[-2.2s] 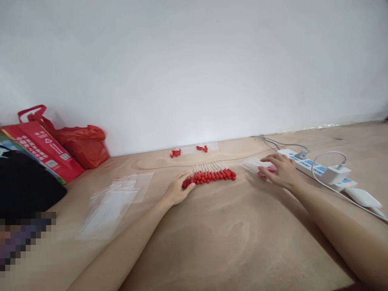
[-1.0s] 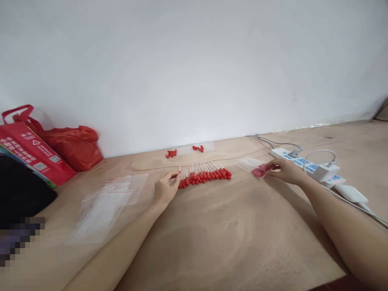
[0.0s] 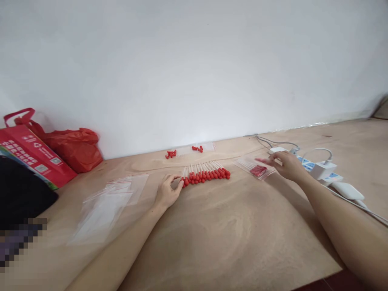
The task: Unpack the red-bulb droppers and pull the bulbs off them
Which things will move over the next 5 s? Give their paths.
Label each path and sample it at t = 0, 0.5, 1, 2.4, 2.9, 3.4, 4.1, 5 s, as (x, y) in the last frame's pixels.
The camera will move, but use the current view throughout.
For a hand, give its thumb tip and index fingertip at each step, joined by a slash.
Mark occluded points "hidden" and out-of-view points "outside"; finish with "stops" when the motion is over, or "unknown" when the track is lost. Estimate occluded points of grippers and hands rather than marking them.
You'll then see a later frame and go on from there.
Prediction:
clear zip bag: (252, 164) (235, 179) (193, 214) (183, 226) stops
left hand: (181, 181)/(181, 178) (178, 179)/(177, 174) (189, 195)/(192, 193) (200, 201)/(203, 207) (197, 199)/(199, 205) (199, 200)/(205, 206) (201, 202)/(203, 208) (201, 203)/(203, 208)
right hand: (268, 162)/(271, 163) (248, 162)/(251, 167) (210, 202)/(209, 195) (206, 215)/(208, 206) (211, 211)/(208, 210) (208, 215)/(204, 215) (208, 219)/(207, 220) (209, 213)/(213, 217)

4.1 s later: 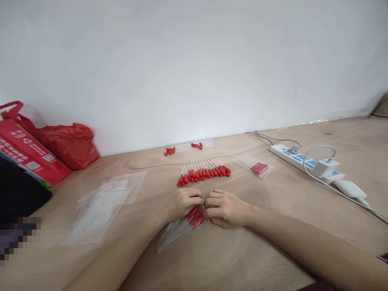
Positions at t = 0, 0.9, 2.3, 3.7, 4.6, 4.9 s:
clear zip bag: (182, 227) (184, 228) (184, 226) (189, 211) stops
left hand: (200, 200)/(203, 207) (201, 202)/(203, 207) (201, 202)/(204, 209) (184, 225)/(189, 207) (189, 218)/(192, 202) (188, 219)/(192, 202)
right hand: (208, 218)/(207, 219) (209, 212)/(213, 216) (208, 208)/(208, 210) (207, 222)/(199, 209) (203, 220)/(202, 204) (205, 220)/(208, 210)

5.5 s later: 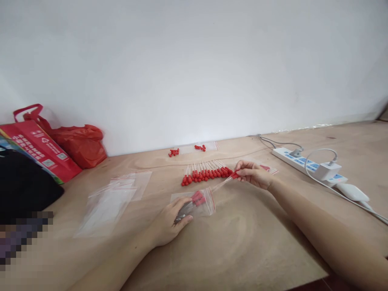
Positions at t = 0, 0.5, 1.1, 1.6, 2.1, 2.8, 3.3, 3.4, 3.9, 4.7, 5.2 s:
red-bulb dropper: (226, 181) (233, 162) (234, 166) stops
bunch of red-bulb droppers: hidden hidden hidden hidden hidden (194, 203) (195, 207) (196, 208) (202, 206) (218, 202) (221, 195)
left hand: (189, 217)/(194, 202) (189, 216)/(194, 202) (189, 216)/(194, 201) (189, 216)/(192, 198) (188, 211)/(193, 199) (189, 215)/(193, 199) (190, 218)/(194, 201) (190, 218)/(194, 201) (190, 218)/(194, 201) (186, 221)/(188, 202) (193, 219)/(202, 204)
right hand: (236, 174)/(238, 170) (236, 165)/(237, 165) (235, 169)/(237, 171) (226, 176)/(226, 178) (202, 206)/(203, 201) (202, 206)/(202, 203) (204, 217)/(203, 203) (204, 216)/(204, 204) (213, 213)/(209, 204) (228, 208)/(223, 198) (230, 201)/(227, 194)

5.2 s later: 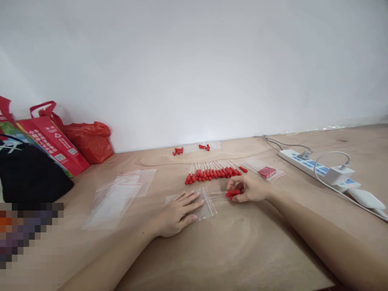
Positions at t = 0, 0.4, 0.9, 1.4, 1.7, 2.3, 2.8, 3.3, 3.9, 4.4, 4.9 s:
clear zip bag: (192, 207) (182, 211) (178, 221) (126, 197) (123, 200) (123, 203) (123, 199) stops
clear zip bag: (264, 171) (264, 171) (264, 171) (264, 171) (264, 171) (264, 171) (263, 170) (231, 180) (206, 211) stops
bunch of red-bulb droppers: (225, 195) (226, 188) (239, 159) (234, 163) (234, 167) (237, 166) stops
left hand: (196, 218)/(205, 203) (185, 219)/(188, 209) (178, 205)/(175, 195) (129, 180)/(123, 179) (131, 184)/(122, 179) (140, 191)/(133, 184) (141, 190)/(133, 183) (142, 180)/(134, 172) (197, 223)/(205, 204) (197, 219)/(202, 202) (217, 195)/(224, 199)
right hand: (234, 202)/(231, 194) (235, 186)/(232, 184) (246, 160)/(245, 158) (238, 169)/(233, 165) (237, 170)/(234, 166) (254, 161)/(255, 163) (264, 166)/(271, 172) (236, 170)/(239, 172) (221, 189)/(228, 194) (217, 207)/(224, 210) unknown

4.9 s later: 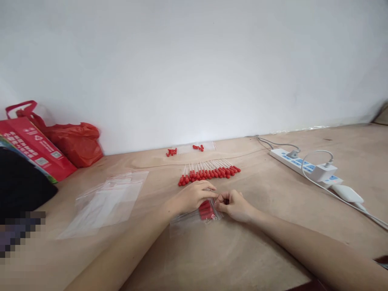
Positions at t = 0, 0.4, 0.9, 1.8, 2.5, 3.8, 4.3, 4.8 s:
left hand: (210, 196)/(217, 200) (212, 198)/(216, 202) (215, 200)/(215, 206) (209, 196)/(209, 203) (209, 195)/(211, 203) (184, 217)/(190, 204) stops

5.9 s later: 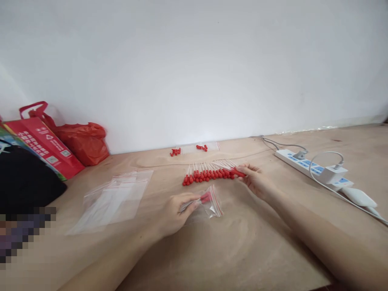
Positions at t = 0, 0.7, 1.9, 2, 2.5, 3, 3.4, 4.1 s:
bunch of red-bulb droppers: (230, 169) (176, 175) stops
small bunch of red-bulb droppers: (199, 200) (200, 200) (200, 199) (201, 199) (200, 200) (200, 200) (202, 204) (231, 173)
left hand: (199, 203)/(203, 197) (187, 176)/(183, 179) unknown
right hand: (237, 167)/(241, 169) (222, 183)/(224, 183) (219, 196)/(218, 198) (219, 196)/(218, 198) (212, 199)/(212, 197) (212, 202)/(208, 195) (211, 212)/(213, 202) (243, 168)/(244, 166)

